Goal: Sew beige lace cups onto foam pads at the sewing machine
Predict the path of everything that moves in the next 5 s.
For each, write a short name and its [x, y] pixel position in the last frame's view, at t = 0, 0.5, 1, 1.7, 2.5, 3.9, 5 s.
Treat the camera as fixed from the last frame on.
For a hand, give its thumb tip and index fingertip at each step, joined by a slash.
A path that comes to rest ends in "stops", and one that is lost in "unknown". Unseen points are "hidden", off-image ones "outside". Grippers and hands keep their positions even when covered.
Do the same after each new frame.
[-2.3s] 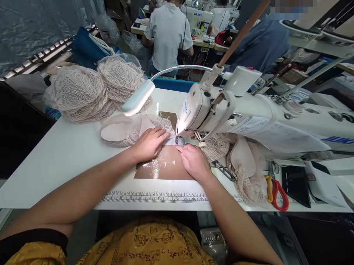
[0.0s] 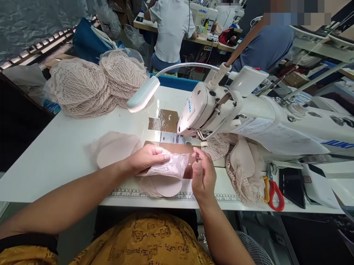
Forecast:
beige lace cup with foam pad: [164, 174] [159, 176] [159, 176] [160, 176] stops
small black thread snips: [197, 158] [176, 160] [175, 160] [176, 161] [173, 160] [178, 159] [192, 174]
right hand: [192, 162]/[191, 149] [177, 165]/[177, 152] [177, 165]/[176, 153] [178, 164]/[177, 153] [178, 165]/[173, 154] [180, 165]/[179, 153] [175, 172]/[181, 161]

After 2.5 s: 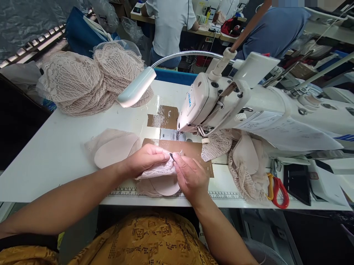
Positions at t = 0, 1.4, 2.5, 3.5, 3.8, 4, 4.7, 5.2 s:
small black thread snips: [173, 158] [178, 157] [192, 172] [184, 168] [186, 169] [180, 185] [187, 165] [187, 166]
left hand: [172, 157]/[172, 164] [172, 153]/[172, 158] [174, 157]/[171, 164] [175, 158]/[173, 165] [174, 157]/[172, 163] [174, 155]/[172, 162] [172, 159]/[160, 155] [172, 165]/[169, 156]
right hand: [178, 163]/[173, 152] [180, 163]/[178, 151] [175, 171]/[181, 159] [178, 164]/[175, 161] [182, 165]/[177, 166] [175, 180]/[168, 180] [174, 166]/[176, 167] [175, 167]/[178, 168]

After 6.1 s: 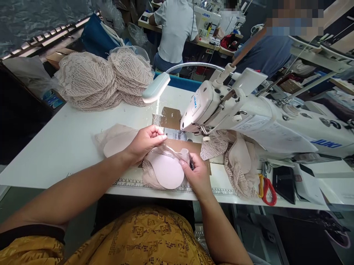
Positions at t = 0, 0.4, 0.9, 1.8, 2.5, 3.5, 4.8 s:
beige lace cup with foam pad: [164, 169] [164, 165] [160, 167] [172, 175] [171, 178] [165, 174] [168, 176]
small black thread snips: [191, 162] [195, 161] [176, 152] [199, 162] [193, 157] [198, 153] [184, 156]
left hand: [169, 137]/[162, 138] [170, 138]/[164, 138] [171, 141]/[165, 140] [154, 170]/[157, 179] [183, 161]/[173, 161] [177, 156]/[172, 157] [172, 145]/[171, 143]
right hand: [182, 160]/[182, 158] [188, 159]/[187, 147] [173, 154]/[170, 148] [193, 158]/[188, 158] [185, 158]/[181, 153] [195, 153]/[191, 147] [178, 158]/[177, 158]

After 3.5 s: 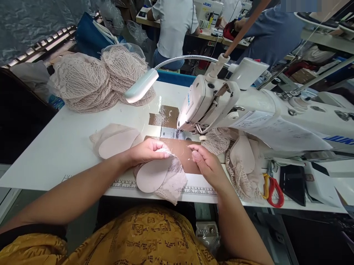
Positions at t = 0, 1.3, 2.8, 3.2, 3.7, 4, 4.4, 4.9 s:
beige lace cup with foam pad: [159, 175] [163, 178] [161, 183] [160, 183] [165, 180] [164, 179] [161, 173] [161, 174]
small black thread snips: [195, 152] [180, 156] [176, 159] [176, 156] [181, 152] [189, 143] [191, 150] [189, 152]
left hand: [172, 156]/[167, 158] [166, 145]/[166, 143] [172, 164]/[158, 164] [171, 163]/[162, 164] [167, 160]/[159, 160] [167, 159]/[160, 159] [163, 154]/[158, 153] [170, 156]/[168, 151]
right hand: [192, 152]/[188, 146] [174, 158]/[173, 158] [170, 161]/[169, 159] [167, 158]/[167, 153] [173, 154]/[175, 157] [182, 144]/[182, 151] [184, 150]/[185, 156] [182, 153]/[179, 150]

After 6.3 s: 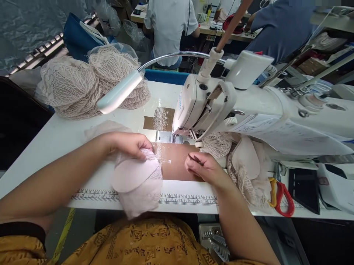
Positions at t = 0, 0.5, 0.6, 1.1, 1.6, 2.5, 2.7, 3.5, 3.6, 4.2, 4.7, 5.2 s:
beige lace cup with foam pad: [138, 180] [164, 164] [166, 164] [155, 159] [154, 150] [153, 146] [153, 146] [154, 149] [158, 157] [156, 166] [166, 189] [160, 185]
small black thread snips: [195, 159] [186, 161] [184, 158] [176, 160] [176, 156] [177, 160] [176, 159] [182, 156] [184, 155] [182, 157] [187, 172] [183, 165]
left hand: [149, 162]/[150, 161] [162, 148]/[165, 146] [162, 156]/[164, 151] [167, 152]/[171, 147] [164, 150]/[173, 140] [166, 149]/[173, 146] [166, 149]/[174, 146] [161, 152]/[167, 143] [160, 161]/[166, 153] [154, 174]/[157, 177] [153, 172]/[156, 164] [164, 161]/[161, 164]
right hand: [183, 163]/[189, 173] [179, 158]/[184, 165] [179, 158]/[177, 159] [179, 161]/[171, 152] [178, 158]/[172, 147] [180, 159]/[173, 148] [180, 158]/[172, 148] [179, 156]/[172, 149] [178, 154]/[173, 147] [175, 157]/[171, 148] [175, 173]/[169, 156] [179, 163]/[171, 151]

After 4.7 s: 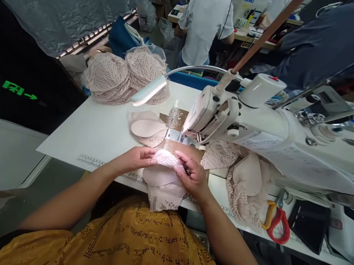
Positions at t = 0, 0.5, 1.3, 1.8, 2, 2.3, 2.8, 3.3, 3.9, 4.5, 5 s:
beige lace cup with foam pad: [165, 177] [161, 171] [155, 169] [154, 170] [160, 176] [169, 178] [167, 175] stops
beige lace cup with foam pad: [148, 128] [148, 128] [148, 128] [148, 128] [147, 133] [146, 149] [145, 157] [142, 161] [142, 162] [144, 164] [142, 156]
small black thread snips: [186, 169] [184, 162] [171, 154] [171, 161] [163, 175] [186, 157] [172, 146] [173, 144] [170, 149] [171, 148] [170, 145]
left hand: [158, 160]/[161, 156] [169, 154]/[166, 157] [168, 156]/[165, 160] [154, 132]/[154, 131] [156, 131]/[161, 122] [159, 136]/[154, 140] [154, 144]/[162, 136] [161, 148]/[160, 152] [163, 149]/[161, 151] [154, 152]/[156, 150] [153, 141]/[154, 141]
right hand: [175, 167]/[174, 151] [181, 159]/[177, 148] [167, 156]/[165, 153] [166, 163]/[164, 152] [170, 175]/[164, 175] [178, 159]/[177, 153] [163, 146]/[165, 150] [171, 145]/[167, 140] [163, 150]/[162, 146] [164, 148]/[164, 146] [162, 145]/[163, 144]

